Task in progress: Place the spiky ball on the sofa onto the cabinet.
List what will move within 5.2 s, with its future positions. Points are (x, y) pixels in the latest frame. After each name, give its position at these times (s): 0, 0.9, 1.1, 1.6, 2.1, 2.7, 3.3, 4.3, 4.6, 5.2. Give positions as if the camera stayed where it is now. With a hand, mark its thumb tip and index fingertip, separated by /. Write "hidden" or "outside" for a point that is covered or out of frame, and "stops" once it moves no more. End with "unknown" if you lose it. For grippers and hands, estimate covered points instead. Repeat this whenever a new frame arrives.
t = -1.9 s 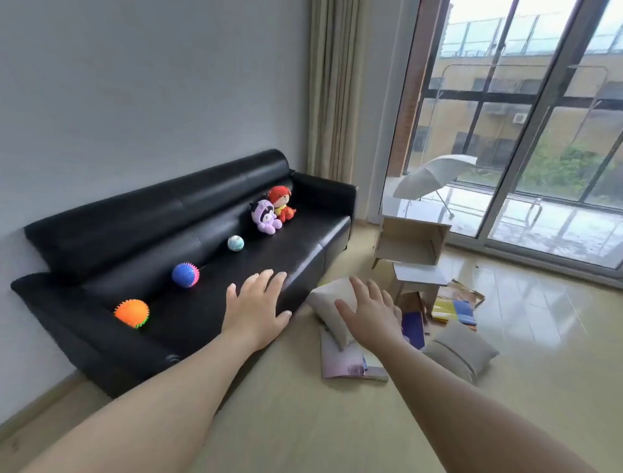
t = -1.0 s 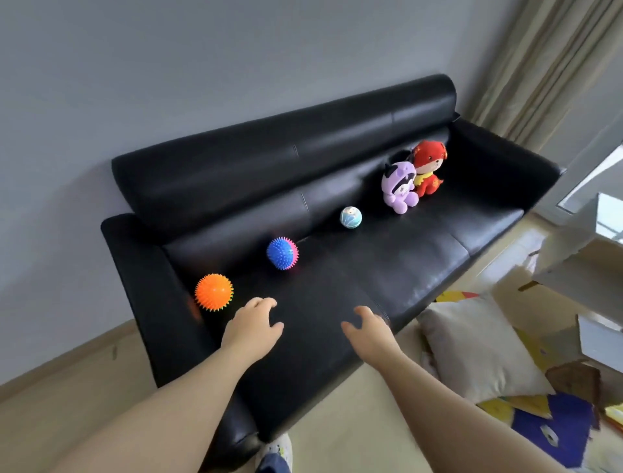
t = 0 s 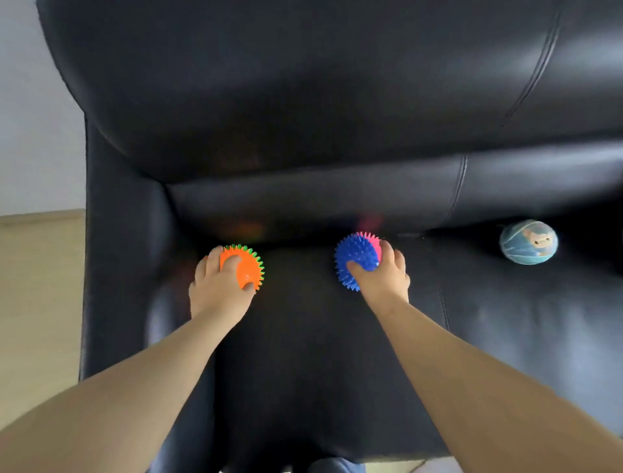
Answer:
orange and green spiky ball: (240, 268) (266, 283) (269, 307) hidden hidden hidden hidden hidden hidden hidden
blue and pink spiky ball: (359, 260) (347, 292) (361, 338) hidden hidden hidden hidden hidden hidden hidden
left hand: (249, 280)/(236, 254) (259, 291)/(239, 264) (242, 316)/(240, 285) unknown
right hand: (351, 260)/(381, 238) (337, 290)/(372, 278) (357, 357)/(395, 342) unknown

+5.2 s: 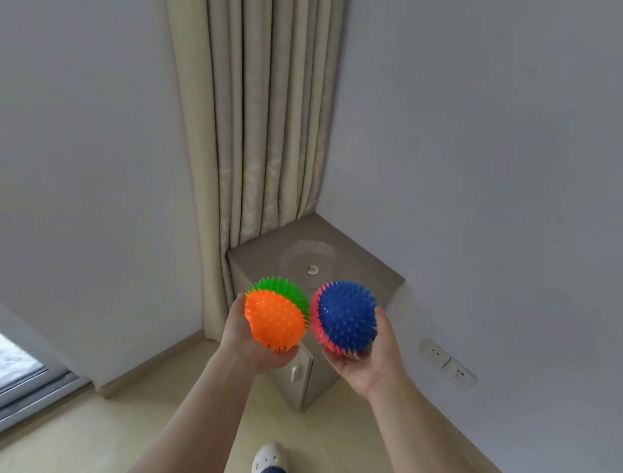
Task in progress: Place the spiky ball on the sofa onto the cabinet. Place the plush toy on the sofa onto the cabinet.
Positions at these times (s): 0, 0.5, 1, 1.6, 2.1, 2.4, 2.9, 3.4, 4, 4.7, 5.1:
orange and green spiky ball: (276, 314) (291, 234) (303, 236) (316, 226) (316, 226) (316, 226) hidden hidden hidden hidden hidden
blue and pink spiky ball: (344, 318) (330, 246) (332, 242) (343, 234) (343, 234) (343, 234) hidden hidden hidden hidden hidden
left hand: (254, 291)/(283, 305) (279, 218)/(287, 240) (296, 233)/(277, 245) (315, 244)/(303, 249) (276, 242)/(276, 248) (181, 322)/(183, 325) outside unknown
right hand: (367, 304)/(350, 314) (341, 234)/(336, 246) (333, 237)/(337, 237) (336, 244)/(336, 249) (298, 238)/(298, 239) (218, 296)/(216, 305) outside unknown

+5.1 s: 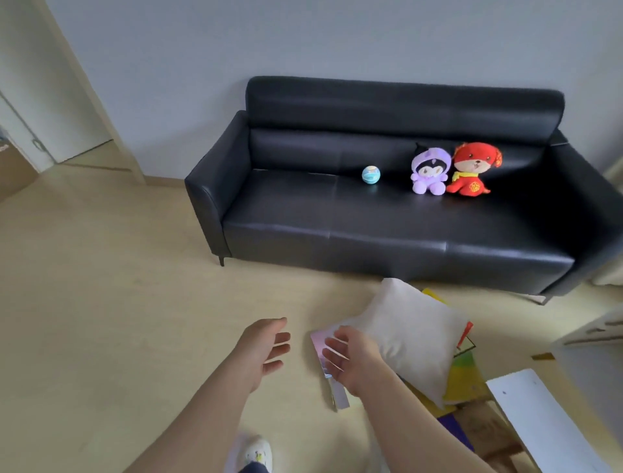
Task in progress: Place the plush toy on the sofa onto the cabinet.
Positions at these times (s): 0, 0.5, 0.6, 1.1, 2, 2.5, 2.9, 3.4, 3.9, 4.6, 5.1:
purple plush toy: (429, 171) (429, 171) (429, 171) (429, 171) (429, 171) (430, 181) (418, 181) (394, 175) (370, 175) (355, 273) (281, 387)
red plush dog: (473, 169) (473, 169) (473, 169) (473, 169) (473, 169) (473, 169) (475, 180) (433, 190) (400, 201) (309, 309) (170, 455)
left hand: (284, 323)/(287, 326) (287, 205)/(288, 209) (296, 190)/(297, 195) (341, 141)/(341, 145) (421, 126)/(422, 128) (429, 151)/(426, 153) (427, 148)/(424, 152) (413, 143)/(406, 147) (390, 140)/(388, 145) (360, 236)/(355, 226) (293, 385)/(282, 365)
right hand: (336, 337)/(332, 341) (316, 229)/(312, 227) (328, 211)/(324, 209) (369, 158)/(365, 160) (450, 138)/(446, 142) (463, 152)/(464, 142) (458, 157)/(457, 160) (448, 154)/(448, 156) (410, 165)/(409, 174) (326, 280)/(330, 284) outside

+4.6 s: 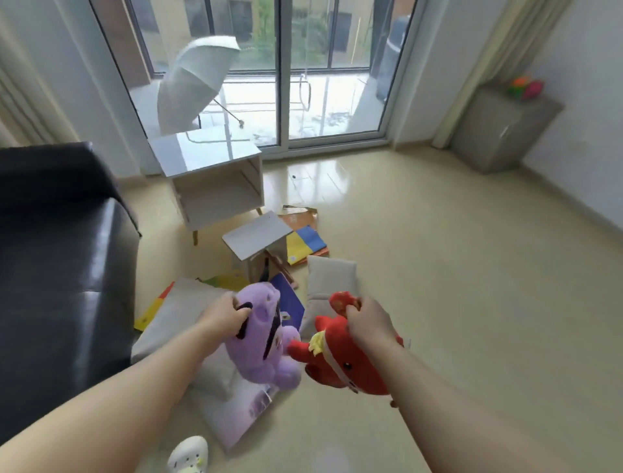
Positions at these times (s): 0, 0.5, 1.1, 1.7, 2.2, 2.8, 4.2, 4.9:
purple plush toy: (262, 335) (416, 349) (511, 225) (589, 157) (601, 112) (603, 90) (576, 86) (572, 92)
red plush dog: (349, 353) (510, 394) (570, 244) outside outside outside (586, 91) (588, 92)
left hand: (257, 310)/(249, 316) (445, 300)/(450, 307) (547, 187)/(549, 188) (615, 121)/(616, 122) (621, 84)/(620, 85) (617, 61)/(617, 64) (584, 71)/(580, 70) (584, 80)/(575, 74)
right hand: (359, 307)/(354, 307) (560, 334)/(553, 333) outside outside outside outside (597, 66)/(597, 63) (600, 75)/(606, 67)

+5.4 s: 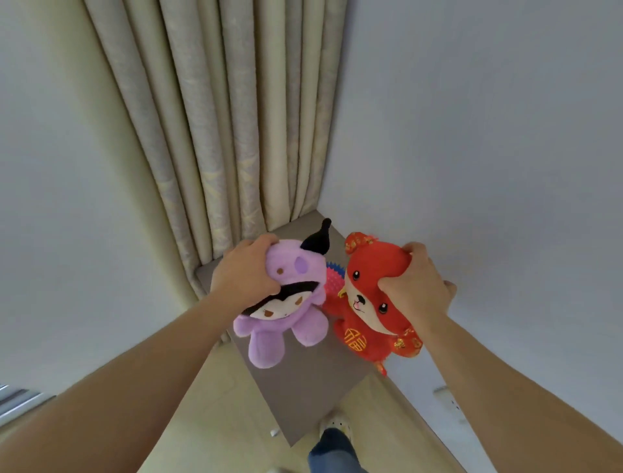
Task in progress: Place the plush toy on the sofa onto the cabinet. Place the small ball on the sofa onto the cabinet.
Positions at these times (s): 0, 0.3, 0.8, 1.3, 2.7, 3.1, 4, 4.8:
purple plush toy: (282, 297) (294, 243) (313, 189) (309, 208) (347, 204) (347, 204) hidden hidden
red plush dog: (375, 297) (389, 257) (362, 211) (353, 229) (391, 242) (391, 242) hidden hidden
left hand: (278, 280)/(279, 236) (288, 232)/(292, 190) (302, 180)/(311, 157) (306, 196)/(313, 180) (310, 216)/(306, 206) (129, 346)/(124, 330) unknown
right hand: (383, 276)/(402, 243) (410, 231)/(424, 198) (373, 191)/(382, 173) (356, 225)/(372, 195) (324, 223)/(331, 208) (181, 316)/(179, 312) unknown

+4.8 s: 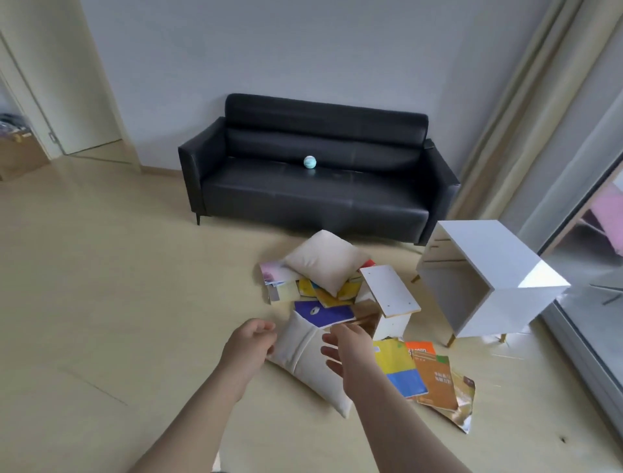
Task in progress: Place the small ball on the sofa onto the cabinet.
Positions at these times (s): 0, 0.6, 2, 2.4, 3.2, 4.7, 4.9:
small light blue ball: (310, 162) (310, 162) (310, 162) (301, 160) (291, 146) (186, 210) (172, 241)
left hand: (271, 331)/(275, 324) (198, 196)/(201, 191) (268, 114)/(271, 115) (286, 131)/(288, 132) (288, 121)/(290, 125) (186, 139)/(184, 146) (168, 169)/(155, 169)
right hand: (332, 330)/(327, 326) (231, 207)/(227, 204) (283, 124)/(282, 122) (295, 138)/(304, 142) (288, 120)/(294, 125) (147, 152)/(164, 151) (130, 178)/(138, 173)

